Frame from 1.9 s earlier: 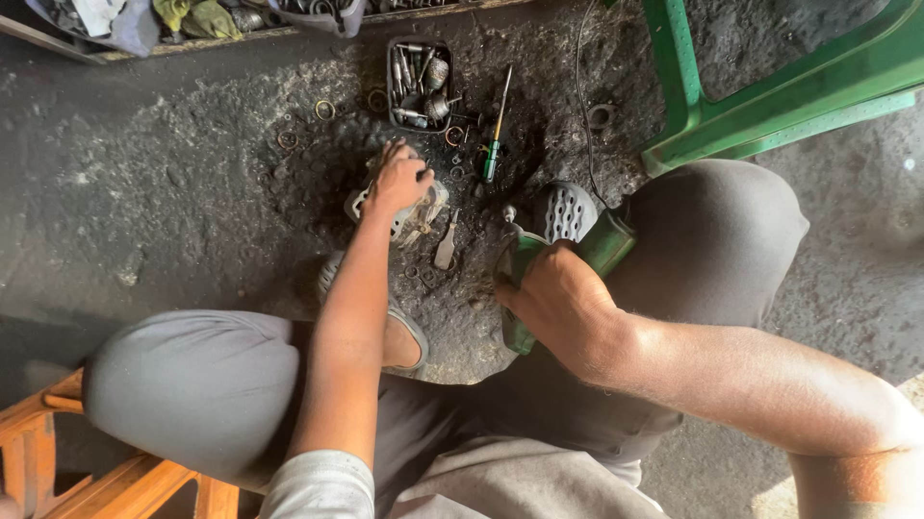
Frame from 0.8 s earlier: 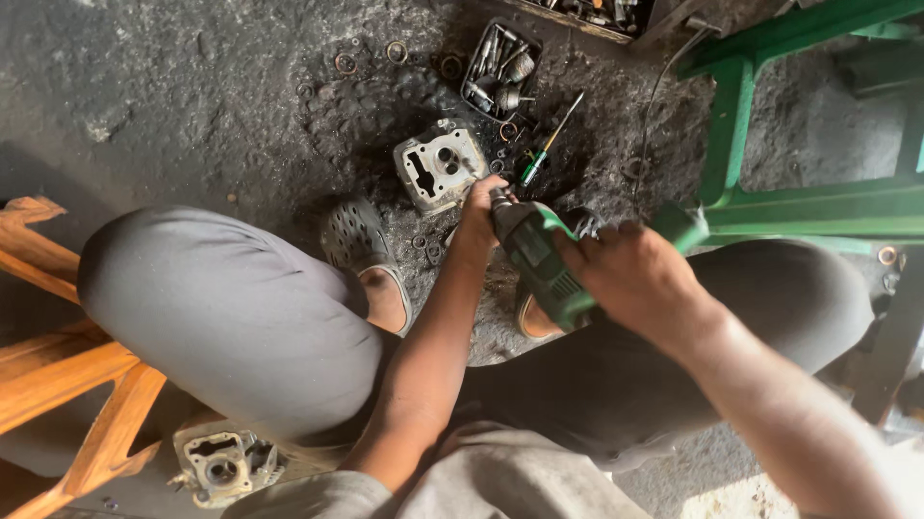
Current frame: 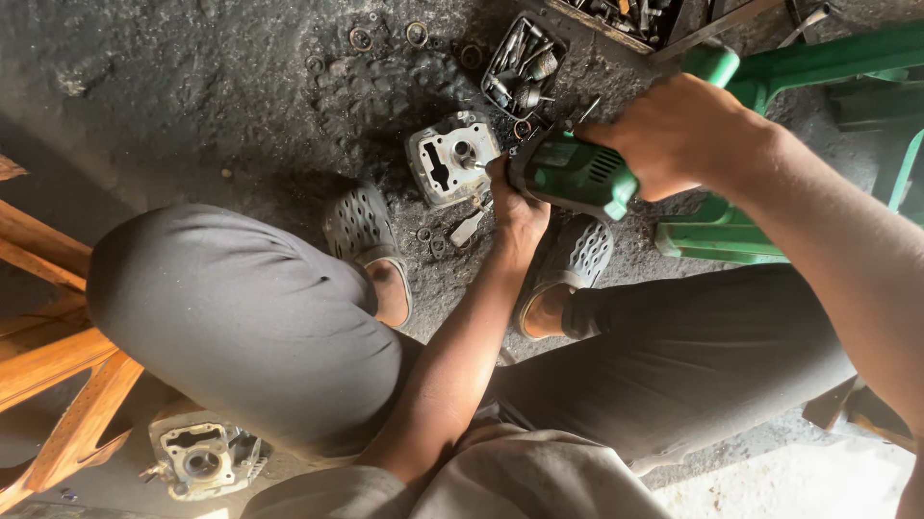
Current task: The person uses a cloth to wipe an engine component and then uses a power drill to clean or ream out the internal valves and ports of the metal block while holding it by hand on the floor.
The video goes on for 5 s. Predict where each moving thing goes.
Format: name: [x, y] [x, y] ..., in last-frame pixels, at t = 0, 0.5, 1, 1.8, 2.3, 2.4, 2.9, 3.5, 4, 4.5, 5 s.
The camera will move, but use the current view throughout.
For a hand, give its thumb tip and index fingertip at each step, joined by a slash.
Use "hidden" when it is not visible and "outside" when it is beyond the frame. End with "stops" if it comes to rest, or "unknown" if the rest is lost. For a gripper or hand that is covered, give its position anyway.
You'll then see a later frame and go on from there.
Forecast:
green power drill: [575, 173] [570, 192] [569, 232] [595, 309] [594, 307] [598, 306] [608, 315] [590, 313] [595, 261] [555, 232] [518, 237]
finned metal cylinder head: [453, 160] [453, 160] [453, 160] [453, 160] [431, 136] [418, 134] [383, 129] [386, 126] [401, 140] [419, 150] [418, 148]
left hand: [502, 153]/[516, 156] [507, 160]/[524, 163] [516, 169]/[526, 175] [476, 206]/[482, 205] [414, 132]/[424, 136] [398, 112]/[405, 113] [391, 109]/[372, 116] [408, 109]/[357, 64] [406, 82]/[374, 68] [429, 99]/[410, 80] [441, 92]/[425, 88]
right hand: [651, 171]/[597, 143] [644, 176]/[593, 154] [632, 247]/[579, 206] [649, 340]/[611, 276] [632, 348]/[607, 280] [636, 354]/[609, 288] [649, 375]/[618, 287] [632, 354]/[607, 286] [625, 334]/[639, 235] [585, 287]/[596, 196] [557, 285]/[528, 216]

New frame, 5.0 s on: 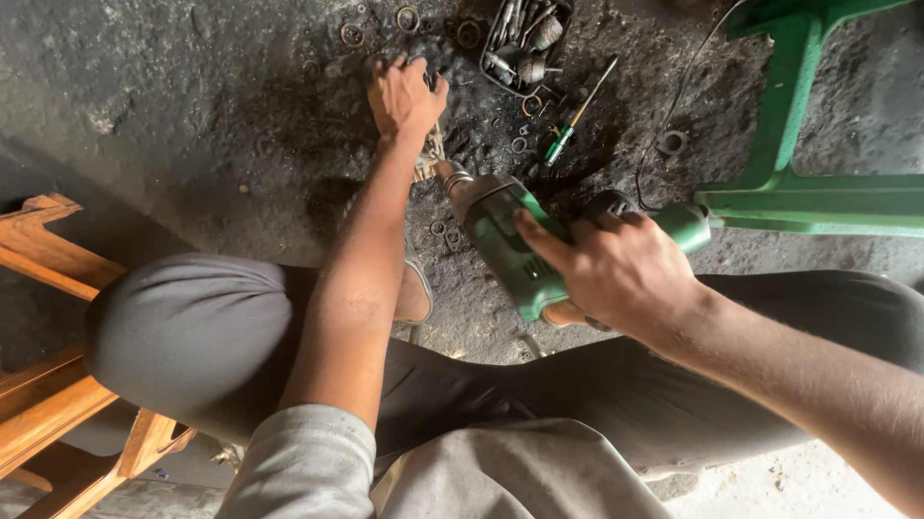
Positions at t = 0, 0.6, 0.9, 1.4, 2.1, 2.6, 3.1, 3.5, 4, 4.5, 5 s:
green power drill: [513, 242] [524, 244] [563, 185] [581, 150] [584, 160] [612, 133] [584, 153] [610, 138] [582, 146] [599, 147] [602, 147]
left hand: [441, 80]/[424, 77] [414, 68]/[402, 72] [395, 75]/[390, 83] [397, 83]/[389, 76] [396, 81]/[388, 76] [397, 82]/[389, 82] [395, 77]/[386, 73] [389, 78]/[383, 79] [390, 73]/[387, 83] [396, 73]/[392, 72] [395, 71]/[388, 69]
right hand: [555, 292]/[522, 219] [600, 293]/[555, 221] [631, 234]/[595, 158] [636, 212]/[647, 147] [637, 221]/[632, 139] [648, 193]/[682, 127] [638, 217]/[635, 127] [643, 197]/[669, 160] [629, 214]/[660, 143] [641, 209]/[671, 154] [643, 212]/[678, 149]

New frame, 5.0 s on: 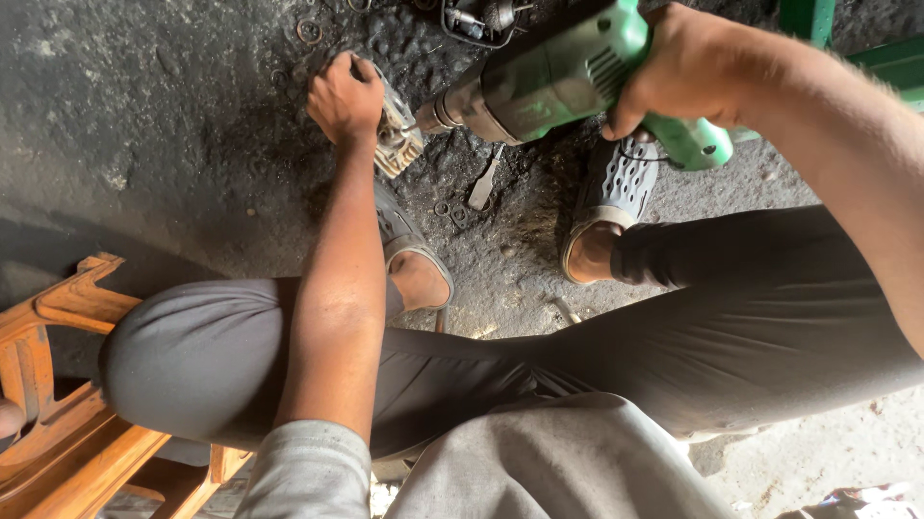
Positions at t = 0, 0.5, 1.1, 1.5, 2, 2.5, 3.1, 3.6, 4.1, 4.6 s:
green power drill: [557, 76] [530, 97] [512, 186] [462, 185] [476, 170] [478, 187] [477, 192] [468, 170] [505, 198] [500, 203]
finned metal cylinder head: [390, 125] [386, 123] [378, 106] [373, 86] [365, 79] stops
left hand: [354, 62]/[349, 62] [353, 55]/[353, 63] [355, 36]/[351, 45] [357, 13]/[349, 26] [356, 7]/[343, 14] [350, 8]/[343, 13] [354, 5]/outside [355, 3]/[342, 3] outside outside
right hand: [614, 135]/[645, 54] [608, 145]/[576, 57] [600, 172]/[513, 159] [508, 211]/[474, 145] [532, 185]/[479, 137] [509, 235]/[468, 197] [519, 224]/[469, 176] [520, 193]/[483, 118] [536, 242]/[498, 211] [532, 249]/[491, 220]

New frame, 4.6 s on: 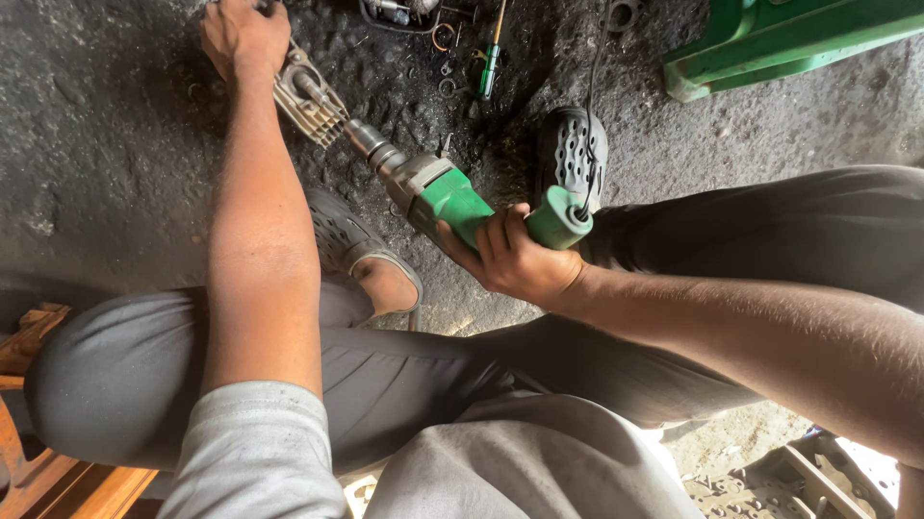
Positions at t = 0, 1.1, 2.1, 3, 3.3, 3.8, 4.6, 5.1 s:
green power drill: [448, 205] [390, 170] [444, 208] [418, 122] [408, 105] [444, 77] [437, 83] [451, 86]
finned metal cylinder head: [300, 92] [289, 83] [295, 89] [298, 116] [307, 126] [310, 132] stops
left hand: [274, 8]/[254, 11] [266, 5]/[250, 5] [270, 8]/[244, 4] [263, 55]/[247, 44] [258, 76]/[246, 65] [263, 77]/[249, 67] [267, 82]/[254, 71] [270, 78]/[257, 66]
right hand: [489, 246]/[440, 223] [460, 209]/[418, 116] [485, 249]/[440, 220] [509, 161]/[450, 108] [504, 147]/[463, 86] [528, 112]/[532, 107] [520, 118]/[527, 104] [530, 129]/[538, 102]

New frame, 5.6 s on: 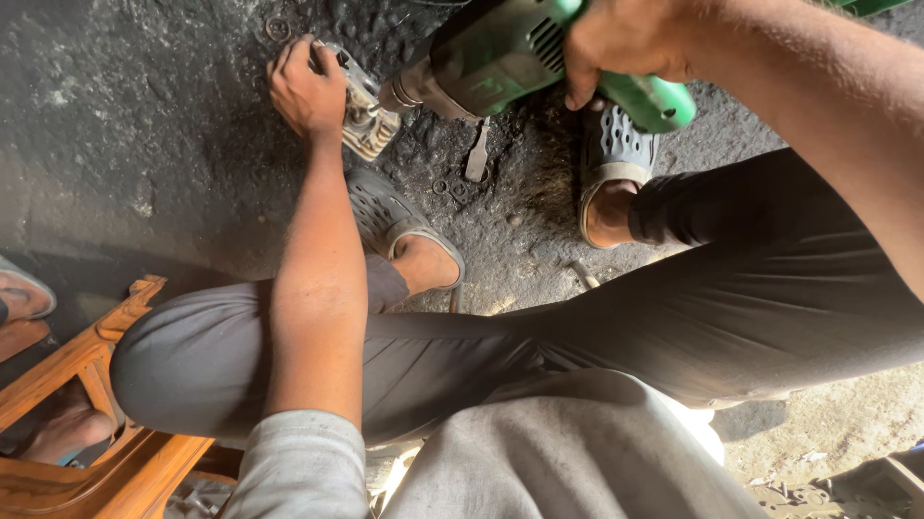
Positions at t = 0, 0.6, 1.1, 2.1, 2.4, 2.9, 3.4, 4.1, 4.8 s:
green power drill: [502, 55] [485, 176] [468, 180] [436, 178] [421, 180] [471, 185] [434, 145] [507, 80] [475, 61]
finned metal cylinder head: [358, 105] [350, 98] [334, 90] [319, 86] [319, 83] [322, 87] [328, 99] [332, 103] [332, 107]
left hand: [316, 49]/[308, 40] [300, 40]/[293, 30] [294, 28]/[284, 21] [283, 16]/[276, 9] [284, 13]/[273, 8] [290, 12]/[278, 7] [283, 40]/[272, 30] [288, 46]/[278, 38] [286, 50]/[278, 41]
right hand: [571, 96]/[592, 59] [549, 172]/[474, 160] [510, 199]/[457, 171] [508, 193]/[446, 138] [468, 207]/[431, 141] [518, 215]/[457, 202] [525, 168]/[460, 86] [564, 136]/[558, 119] [548, 97]/[557, 94]

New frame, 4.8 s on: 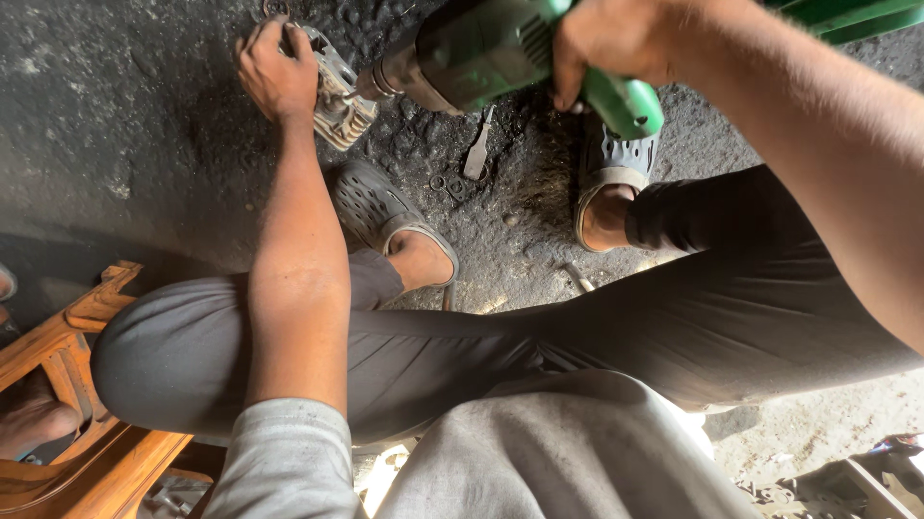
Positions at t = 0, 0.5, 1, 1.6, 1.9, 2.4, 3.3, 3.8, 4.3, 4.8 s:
green power drill: [488, 52] [431, 94] [448, 181] [421, 215] [421, 211] [481, 89] [422, 196] [426, 227] [411, 178] [441, 214]
finned metal cylinder head: [332, 91] [341, 98] [365, 98] [325, 104] [321, 97] [323, 103] [325, 112] [323, 108] [322, 107] [341, 97]
left hand: [288, 28]/[279, 18] [286, 26]/[270, 21] [326, 40]/[284, 32] [264, 66]/[274, 83] [241, 77]/[254, 96] [245, 76]/[250, 93] [242, 77]/[255, 89] [241, 72]/[253, 85] [233, 86]/[240, 102] [262, 75]/[269, 88]
right hand: [560, 93]/[569, 91] [527, 108]/[497, 38] [516, 216]/[463, 127] [482, 246]/[445, 172] [476, 239]/[426, 175] [547, 180]/[532, 65] [507, 232]/[442, 154] [477, 250]/[422, 201] [491, 214]/[429, 112] [501, 249]/[452, 172]

